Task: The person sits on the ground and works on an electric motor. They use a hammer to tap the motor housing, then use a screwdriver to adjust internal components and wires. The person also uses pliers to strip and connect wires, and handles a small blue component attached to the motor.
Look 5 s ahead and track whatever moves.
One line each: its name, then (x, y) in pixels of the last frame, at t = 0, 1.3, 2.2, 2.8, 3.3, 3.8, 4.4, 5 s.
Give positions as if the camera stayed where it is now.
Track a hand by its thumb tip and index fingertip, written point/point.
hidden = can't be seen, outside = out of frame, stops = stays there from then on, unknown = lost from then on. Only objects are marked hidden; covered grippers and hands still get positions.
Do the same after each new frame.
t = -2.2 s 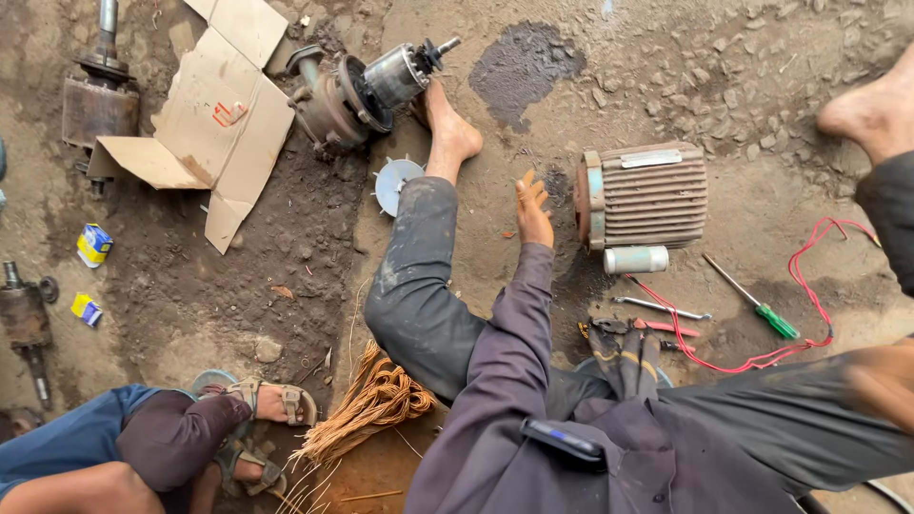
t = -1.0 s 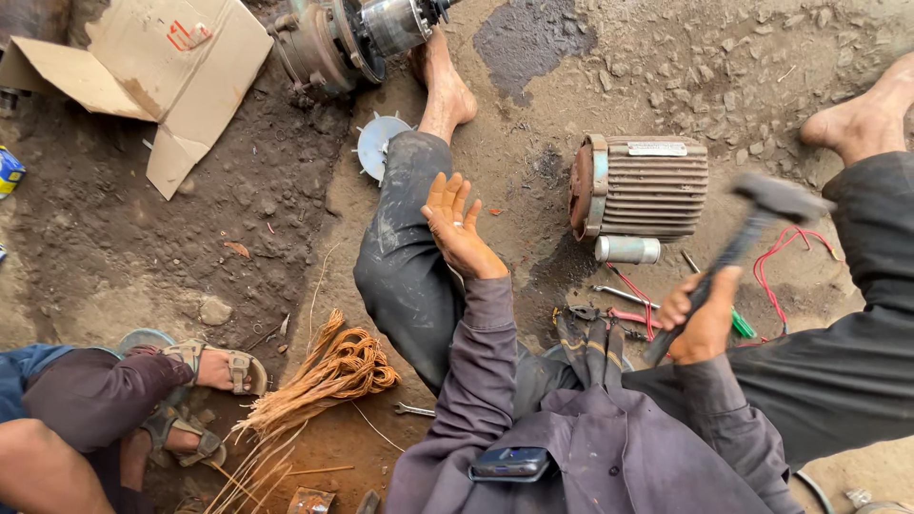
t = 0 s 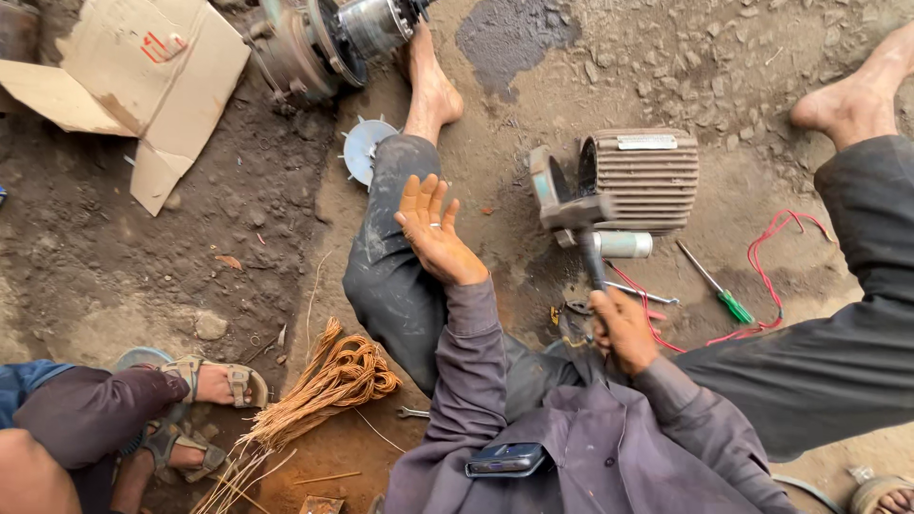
black-handled hammer: (591, 254) (774, 263) (749, 255) (749, 232) (773, 342) (800, 464) hidden hidden
ribbed electric motor housing: (643, 180) (643, 180) (643, 180) (643, 180) (643, 180) (643, 180) (643, 180) (626, 195)
round metal motor end cover: (551, 191) (534, 229) (539, 212) (549, 194) (546, 198) (550, 209) (549, 209) (555, 196)
left hand: (399, 214)/(414, 177) (534, 248)/(501, 224) (542, 214)/(504, 194) (551, 170)/(513, 145) (543, 187)/(504, 147) (547, 212)/(510, 171) (522, 186)/(504, 171) (529, 190)/(520, 169)
right hand: (603, 295)/(600, 309) (744, 304)/(740, 317) (725, 270)/(739, 286) (734, 273)/(758, 279) (824, 397)/(826, 431) (838, 484)/(817, 493) (875, 414)/(867, 397) (615, 180)/(634, 155)

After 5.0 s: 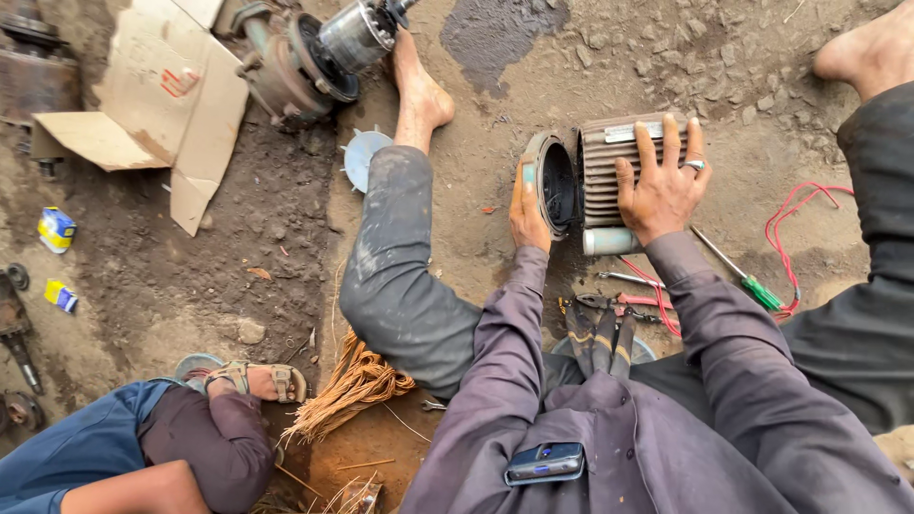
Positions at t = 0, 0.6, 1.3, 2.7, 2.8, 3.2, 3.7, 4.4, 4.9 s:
ribbed electric motor housing: (631, 174) (633, 164) (625, 119) (595, 101) (596, 102) (597, 96) (597, 96) (612, 91) (616, 92)
round metal motor end cover: (551, 186) (576, 139) (572, 113) (559, 142) (555, 140) (573, 164) stops
green-handled screwdriver: (744, 277) (744, 277) (744, 277) (744, 277) (744, 277) (744, 277) (744, 277) (714, 289) (768, 347)
red motor wires: (785, 268) (785, 268) (785, 268) (785, 268) (785, 268) (785, 268) (720, 273) (787, 237) (736, 267)
left hand: (529, 178)/(521, 155) (567, 113)/(555, 94) (563, 31)/(576, 33) (492, 117)/(510, 104) (484, 106)/(503, 91) (481, 79)/(481, 75) (528, 102)/(519, 81) (577, 104)/(564, 77) (577, 122)/(569, 85)
right hand: (619, 159)/(639, 129) (618, 142)/(634, 111) (605, 30)/(619, 42) outside (767, 65)/(754, 56) (655, 282)/(658, 268) (678, 282)/(685, 278) (721, 306)/(716, 246) (813, 360)/(787, 305)

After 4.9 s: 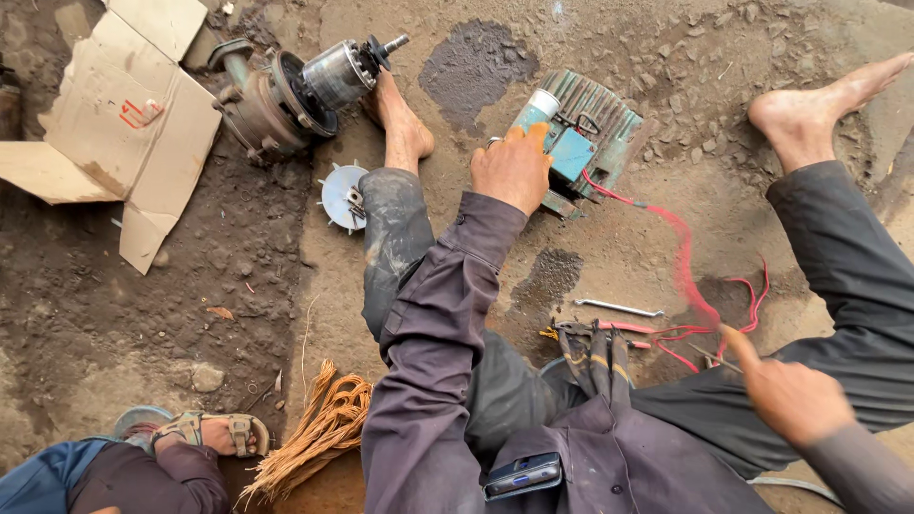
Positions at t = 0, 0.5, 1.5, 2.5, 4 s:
green-handled screwdriver: (728, 366) (696, 164) (879, 52) (686, 187) hidden
red motor wires: (693, 293) (640, 299) stops
left hand: (548, 162)/(540, 129) (575, 179)/(573, 136) (587, 164)/(588, 138) (595, 172)/(591, 151) (594, 179)/(595, 155)
right hand: (765, 375)/(738, 326) (706, 177)/(713, 156) (876, 65)/(880, 60) (706, 196)/(705, 179) (607, 120)/(635, 111)

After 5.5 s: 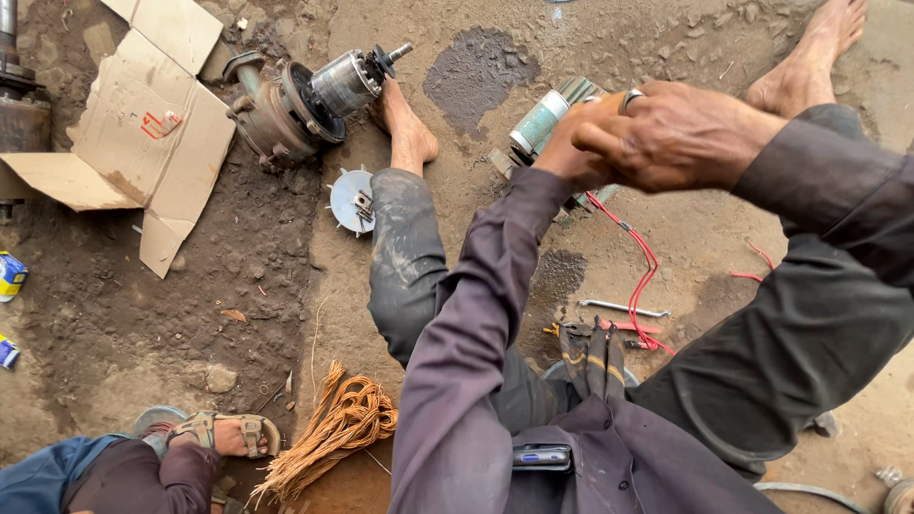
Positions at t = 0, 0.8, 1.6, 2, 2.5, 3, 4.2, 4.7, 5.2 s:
green-handled screwdriver: hidden (627, 131) (626, 124) (622, 125) (601, 138) (600, 130) (613, 136) (638, 129) (635, 134)
left hand: (643, 155)/(632, 129) (650, 144)/(641, 144) (641, 144)/(627, 116) (637, 145)/(625, 120) (623, 151)/(615, 130) (619, 145)/(614, 118) (629, 161)/(633, 134) (623, 159)/(632, 130) (620, 159)/(636, 132)
right hand: (603, 161)/(603, 130) (619, 120)/(646, 101) (649, 130)/(647, 108) (642, 131)/(638, 110) (616, 137)/(622, 116) (614, 133)/(618, 95) (661, 152)/(633, 125) (673, 158)/(634, 126) (670, 161)/(629, 134)

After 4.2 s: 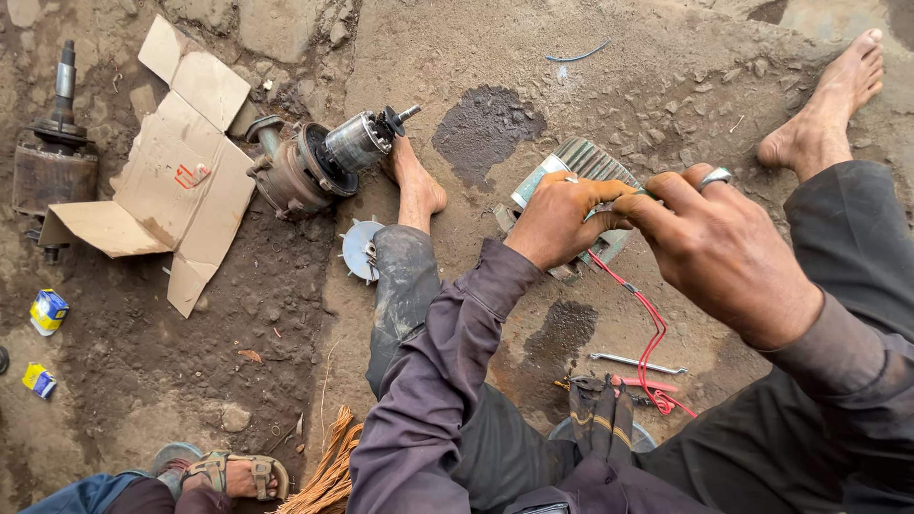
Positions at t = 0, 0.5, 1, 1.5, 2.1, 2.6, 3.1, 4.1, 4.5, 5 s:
green-handled screwdriver: (611, 206) (635, 200) (632, 206) (632, 209) stops
right hand: (657, 228)/(626, 202) (669, 235)/(627, 204) (666, 238)/(622, 212) (667, 241)/(621, 216) (671, 244)/(623, 213) (669, 243)/(622, 214) (664, 243)/(624, 213) (657, 252)/(615, 218) stops

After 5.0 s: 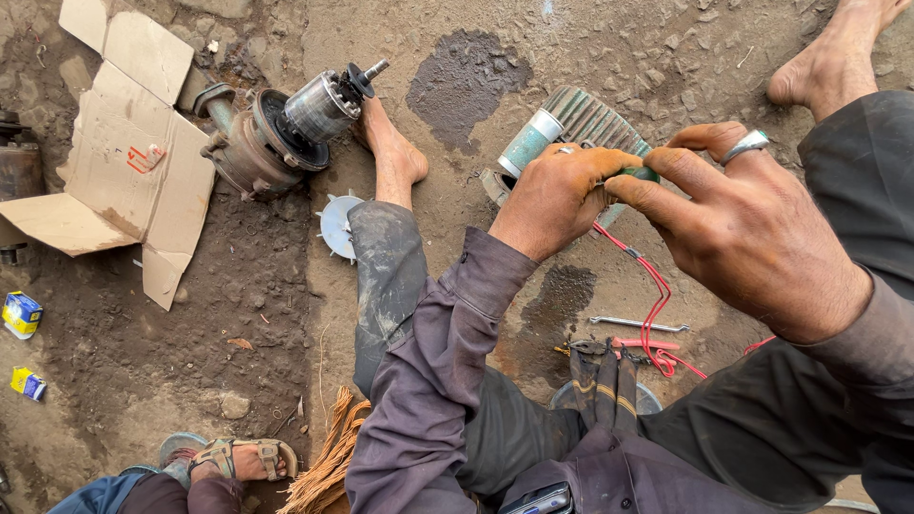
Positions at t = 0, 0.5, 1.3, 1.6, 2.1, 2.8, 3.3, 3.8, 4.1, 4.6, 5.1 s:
right hand: (670, 214)/(616, 179) (638, 207)/(641, 146) (632, 201)/(659, 170) (637, 201)/(653, 171) (635, 200)/(659, 175) (634, 198)/(658, 173) (636, 199)/(667, 172) (637, 200)/(662, 172) (635, 201)/(665, 174) (634, 200)/(665, 175) (636, 194)/(657, 164)

